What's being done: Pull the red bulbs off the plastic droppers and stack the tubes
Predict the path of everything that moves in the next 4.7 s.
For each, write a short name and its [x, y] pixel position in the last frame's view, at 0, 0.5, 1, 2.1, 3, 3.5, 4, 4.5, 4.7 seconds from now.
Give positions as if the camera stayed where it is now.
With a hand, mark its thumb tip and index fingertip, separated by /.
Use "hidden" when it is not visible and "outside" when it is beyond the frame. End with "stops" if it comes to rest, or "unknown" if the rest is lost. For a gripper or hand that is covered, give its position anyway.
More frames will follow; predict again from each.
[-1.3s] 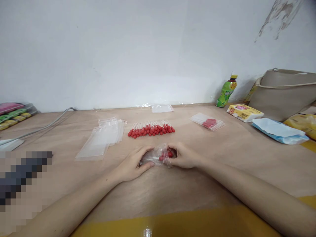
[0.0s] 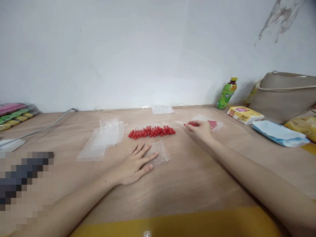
clear zip bag: [154, 153] [155, 155] [154, 155] [152, 155] [137, 140] [94, 151] stops
clear zip bag: [207, 122] [207, 122] [207, 122] [207, 122] [204, 122] [211, 112] [151, 161] [149, 167] [148, 168]
bunch of red-bulb droppers: [188, 124] [179, 128] [179, 128] hidden hidden hidden hidden hidden hidden
left hand: [151, 168]/[157, 153] [153, 173]/[161, 155] [152, 173]/[161, 156] [153, 165]/[160, 157] [130, 137]/[128, 133] [106, 134]/[103, 138] [144, 151]/[148, 143] [154, 162]/[159, 151] [155, 154]/[163, 149]
right hand: [186, 124]/[188, 123] [174, 130]/[177, 127] [178, 130]/[178, 129] [166, 167]/[161, 160] [211, 127]/[211, 128] [223, 113]/[223, 113] [167, 156]/[165, 159] [163, 156]/[168, 156] [163, 152]/[163, 158]

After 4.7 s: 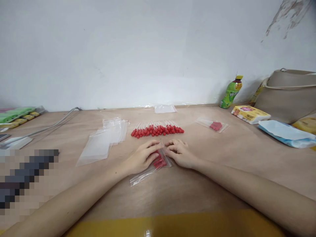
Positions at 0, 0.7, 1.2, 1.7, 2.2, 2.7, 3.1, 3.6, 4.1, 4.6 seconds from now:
clear zip bag: [151, 167] [150, 168] [150, 170] [150, 166] [156, 159] [156, 154] [157, 154] [159, 154] stops
bunch of red-bulb droppers: hidden hidden hidden hidden hidden hidden [160, 149] [164, 148] [194, 120] [183, 124]
left hand: [157, 153]/[165, 148] [161, 152]/[166, 151] [163, 155]/[159, 158] [158, 150]/[160, 150] [157, 167]/[160, 149] [154, 163]/[155, 140] [154, 164]/[157, 145] [154, 162]/[158, 149] [152, 161]/[155, 149] [152, 161]/[155, 149]
right hand: [165, 151]/[165, 157] [164, 153]/[164, 156] [165, 155]/[167, 158] [167, 150]/[168, 147] [161, 157]/[162, 156] [162, 154]/[161, 148] [164, 151]/[159, 150] [169, 149]/[165, 149] [200, 120]/[196, 118] [186, 127]/[183, 125]

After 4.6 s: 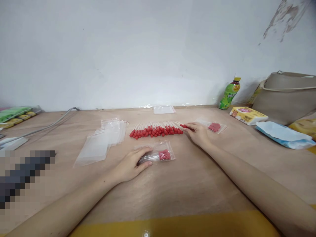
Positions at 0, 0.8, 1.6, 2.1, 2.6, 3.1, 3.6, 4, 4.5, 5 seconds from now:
bunch of red-bulb droppers: [161, 156] [161, 156] [160, 158] [161, 155] [168, 149] [190, 119] [179, 125] [177, 128] hidden hidden
right hand: [185, 128]/[182, 126] [179, 133]/[182, 125] [167, 166]/[163, 157] [165, 159]/[163, 154] [169, 155]/[167, 150] [194, 118]/[196, 114] [182, 124]/[176, 121] [182, 132]/[173, 127] [185, 127]/[184, 128] [168, 153]/[169, 152]

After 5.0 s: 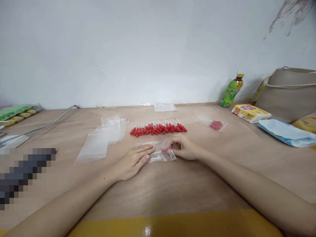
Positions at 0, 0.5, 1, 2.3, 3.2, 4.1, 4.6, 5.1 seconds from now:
clear zip bag: [159, 151] [158, 152] [159, 151] [116, 123] [100, 140] stops
clear zip bag: [213, 124] [213, 124] [213, 124] [209, 121] [154, 162] [154, 165] stops
red-bulb dropper: [163, 151] [184, 117] hidden hidden hidden hidden hidden hidden
left hand: [150, 157]/[156, 148] [150, 162]/[157, 150] [152, 168]/[158, 150] [107, 125]/[110, 123] [152, 157]/[157, 150] [160, 152]/[166, 152] [160, 153]/[163, 154] [161, 155]/[166, 156]
right hand: [168, 151]/[170, 150] [189, 117]/[191, 116] [173, 139]/[171, 135] [216, 125]/[216, 125] [164, 170]/[163, 166] [168, 155]/[166, 157] [169, 157]/[166, 159] [170, 157]/[170, 161]

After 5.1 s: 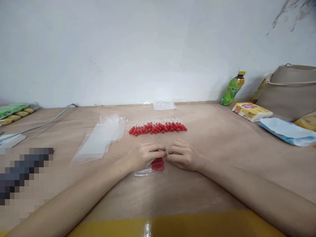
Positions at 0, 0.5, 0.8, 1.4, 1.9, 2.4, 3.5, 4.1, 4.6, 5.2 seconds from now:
clear zip bag: [151, 166] [151, 167] [150, 164] [149, 154] [154, 149] [153, 148] [154, 147] stops
bunch of red-bulb droppers: hidden hidden hidden hidden hidden [156, 143] [165, 120] hidden hidden hidden
pair of red-bulb droppers: hidden hidden hidden hidden hidden hidden [157, 147] [157, 147] [158, 150] [167, 142]
left hand: [160, 155]/[165, 156] [160, 159]/[158, 159] [161, 154]/[158, 155] [154, 145]/[157, 145] [150, 158]/[153, 139] [151, 155]/[153, 139] [151, 154]/[153, 142] [152, 156]/[154, 143] stops
right hand: [169, 157]/[169, 160] [168, 159]/[166, 161] [168, 155]/[168, 158] [168, 149]/[168, 151] [164, 143]/[160, 141] [159, 148]/[159, 141] [170, 120]/[162, 118] [175, 132]/[172, 132] [162, 152]/[165, 148] [171, 140]/[173, 136]

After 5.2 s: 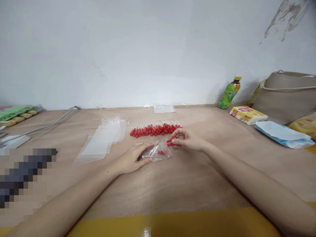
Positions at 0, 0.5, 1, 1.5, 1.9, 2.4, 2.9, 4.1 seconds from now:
pair of red-bulb droppers: [166, 144] [168, 109] [139, 129] hidden hidden hidden hidden hidden
red-bulb dropper: [159, 153] [159, 153] [159, 153] [159, 153] [159, 153] [172, 143] [182, 121] [180, 125]
left hand: [152, 159]/[155, 146] [150, 153]/[152, 141] [137, 138]/[133, 125] [140, 136]/[138, 123] [154, 159]/[161, 149] [153, 159]/[159, 148] [159, 158]/[166, 153] unknown
right hand: [171, 141]/[172, 138] [175, 109]/[175, 105] [140, 130]/[136, 130] [174, 138]/[172, 137] [165, 153]/[165, 154] [178, 141]/[179, 140] [184, 124]/[185, 123] [182, 125]/[181, 124]

